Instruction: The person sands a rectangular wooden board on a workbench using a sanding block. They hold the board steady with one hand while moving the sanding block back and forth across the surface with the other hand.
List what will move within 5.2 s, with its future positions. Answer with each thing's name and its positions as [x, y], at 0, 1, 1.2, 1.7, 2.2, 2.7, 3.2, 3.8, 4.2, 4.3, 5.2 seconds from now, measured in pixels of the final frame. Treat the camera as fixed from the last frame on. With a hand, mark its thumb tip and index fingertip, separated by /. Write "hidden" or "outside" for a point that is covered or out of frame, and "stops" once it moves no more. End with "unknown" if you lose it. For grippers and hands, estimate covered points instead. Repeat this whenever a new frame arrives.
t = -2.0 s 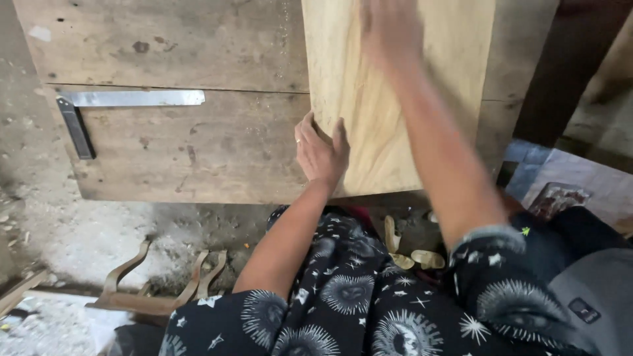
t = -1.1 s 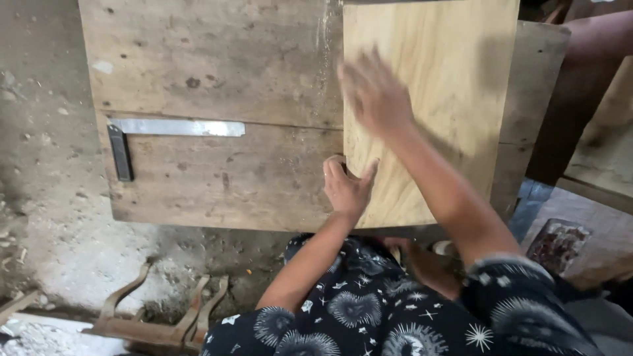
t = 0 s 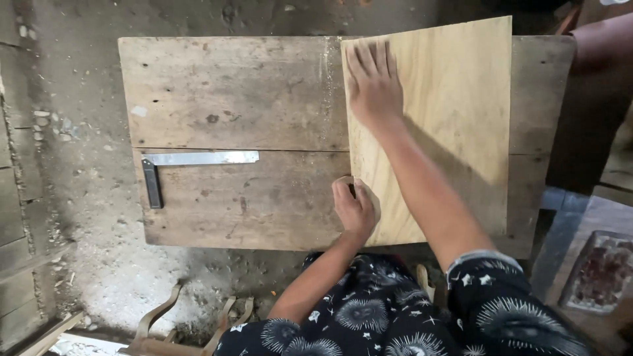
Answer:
reddish-brown sanding block: [368, 56] [378, 84] [383, 76] [366, 65] [378, 186] [373, 188] [368, 77] [387, 180] [388, 76] [387, 152] [389, 217]
light rectangular wooden board: [428, 135] [430, 145] [434, 146] [433, 149] [433, 138] [432, 136] [436, 136] stops
left hand: [356, 182]/[356, 188] [373, 104]/[382, 80] [395, 105]/[392, 64] [389, 77]/[383, 55] [387, 197]/[396, 175] [375, 193]/[388, 176] [374, 88]/[379, 68] [397, 184]/[411, 171] [388, 89]/[402, 75] [389, 158]/[405, 142] [395, 222]/[406, 202]
right hand: [352, 80]/[351, 56] [425, 91]/[409, 82] [463, 152]/[468, 134] [480, 188]/[495, 166] [496, 168]/[520, 152] stops

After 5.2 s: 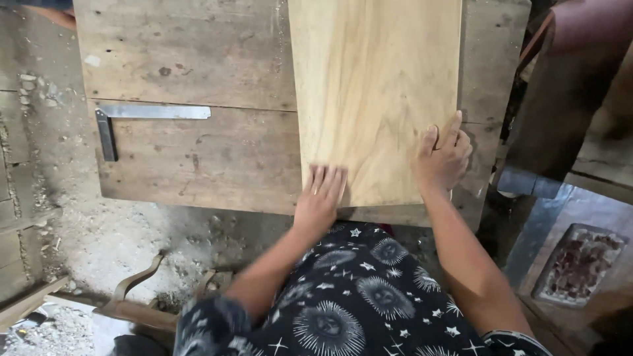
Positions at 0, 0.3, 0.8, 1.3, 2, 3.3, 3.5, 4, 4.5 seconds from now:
reddish-brown sanding block: [327, 178] [323, 65] [315, 173] [316, 144] [319, 99] [320, 106] [320, 107] [323, 137] [327, 88]
light rectangular wooden board: [378, 93] [379, 89] [378, 96] [381, 100] [381, 101] [389, 104] [380, 107] [383, 105] [384, 104]
left hand: [334, 183]/[344, 163] [335, 77]/[339, 53] [314, 181]/[329, 161] [297, 43]/[307, 22] [329, 114]/[335, 92] unknown

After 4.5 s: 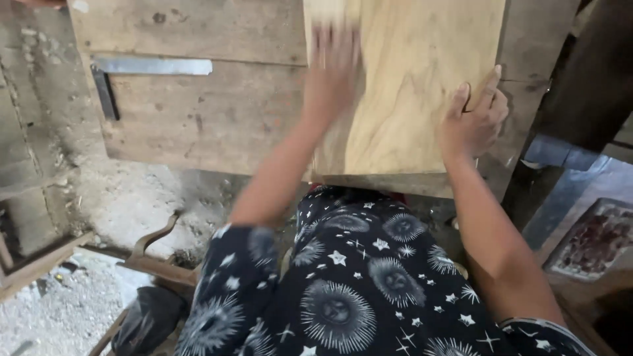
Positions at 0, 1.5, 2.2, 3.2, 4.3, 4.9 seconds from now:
reddish-brown sanding block: [335, 40] [324, 166] outside [354, 30] outside [392, 28]
light rectangular wooden board: [402, 59] [404, 56] [429, 29] [423, 44] [431, 26] [436, 48]
left hand: [341, 90]/[359, 61] [329, 182]/[335, 154] [359, 18]/outside [355, 63]/[376, 32] [337, 75]/[322, 49] [346, 104]/[338, 83]
right hand: [467, 88]/[502, 72] [468, 87]/[503, 69] [478, 73]/[518, 60] [476, 77]/[520, 63] [373, 43]/outside [366, 63]/[369, 22]

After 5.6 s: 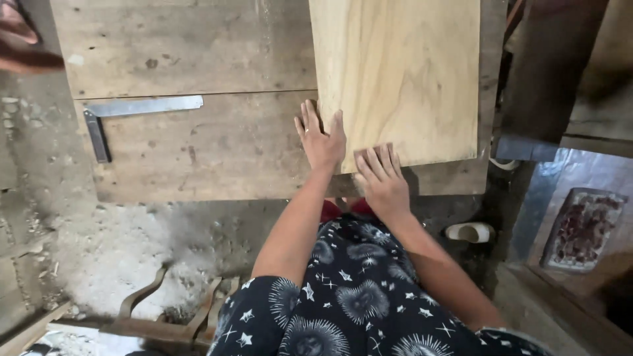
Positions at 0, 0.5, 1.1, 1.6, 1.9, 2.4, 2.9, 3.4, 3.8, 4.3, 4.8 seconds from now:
reddish-brown sanding block: [375, 160] [368, 94] [377, 156] [363, 133] [376, 152] [389, 137] [394, 95] [397, 102] [388, 119] [386, 147] [388, 165]
light rectangular wooden board: [398, 59] [395, 68] [392, 73] [392, 81] [395, 74] [396, 73] [393, 65] [395, 66] [394, 75] [393, 80] [392, 69]
left hand: [338, 115]/[312, 102] [338, 112]/[315, 102] [320, 115]/[318, 101] [319, 116]/[319, 102] [331, 114]/[316, 104] [329, 117]/[321, 101] [343, 117]/[316, 102] [352, 121]/[315, 104] [351, 121]/[315, 105] [347, 117]/[314, 103] [332, 114]/[318, 104]
right hand: [355, 171]/[356, 151] [363, 110]/[354, 87] [358, 168]/[357, 148] [349, 147]/[347, 131] [359, 166]/[357, 146] [373, 153]/[372, 129] [375, 116]/[376, 98] [377, 122]/[378, 102] [373, 139]/[372, 118] [375, 153]/[369, 134] [373, 174]/[369, 159]

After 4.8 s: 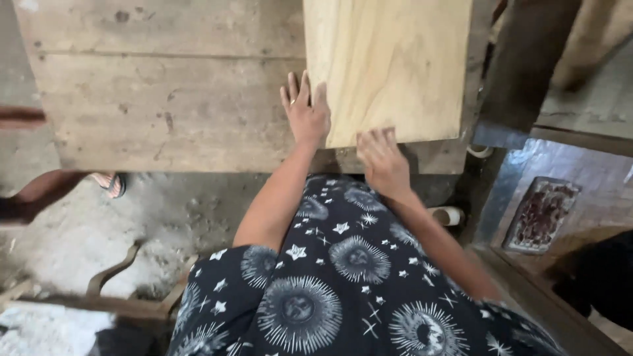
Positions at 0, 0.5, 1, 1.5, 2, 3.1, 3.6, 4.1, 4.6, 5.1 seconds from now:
reddish-brown sanding block: [377, 141] [384, 117] [405, 100] [419, 101] [431, 119] [448, 83] [462, 44] [461, 140] [471, 123] [479, 59]
light rectangular wooden board: [386, 42] [388, 50] [387, 53] [391, 62] [399, 42] [396, 50] [398, 51] [399, 43] [399, 42] [397, 48]
left hand: [323, 86]/[308, 76] [335, 88]/[307, 75] [343, 92]/[305, 75] [342, 93]/[307, 73] [368, 104]/[372, 80] [355, 106]/[369, 79] stops
right hand: [362, 150]/[358, 134] [376, 126]/[367, 106] [396, 113]/[389, 95] [407, 119]/[403, 99] [416, 129]/[410, 109] [435, 102]/[428, 85] [438, 64]/[447, 38] [442, 148]/[443, 133] [455, 129]/[458, 116] [469, 61]/[463, 54]

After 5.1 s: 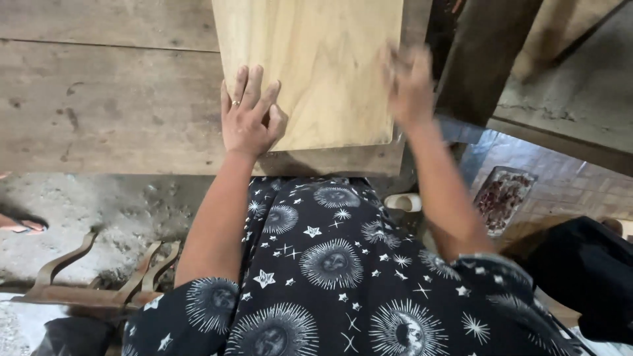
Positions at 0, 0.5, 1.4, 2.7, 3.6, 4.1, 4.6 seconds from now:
reddish-brown sanding block: [398, 63] [391, 102] [392, 75] [383, 47] [365, 93] [359, 115] outside
light rectangular wooden board: [311, 45] [311, 52] [310, 49] [314, 38] [311, 28] [307, 15] [304, 28]
left hand: [272, 108]/[280, 83] [271, 106]/[279, 80] [275, 106]/[283, 82] [236, 86]/[215, 64] [234, 69]/[216, 62] [230, 66]/[214, 61] [227, 68]/[212, 62]
right hand: [387, 66]/[383, 56] [385, 107]/[392, 120] [382, 83]/[393, 97] [369, 58]/[366, 44] [346, 102]/[342, 87] [342, 123]/[337, 108] [329, 3]/outside

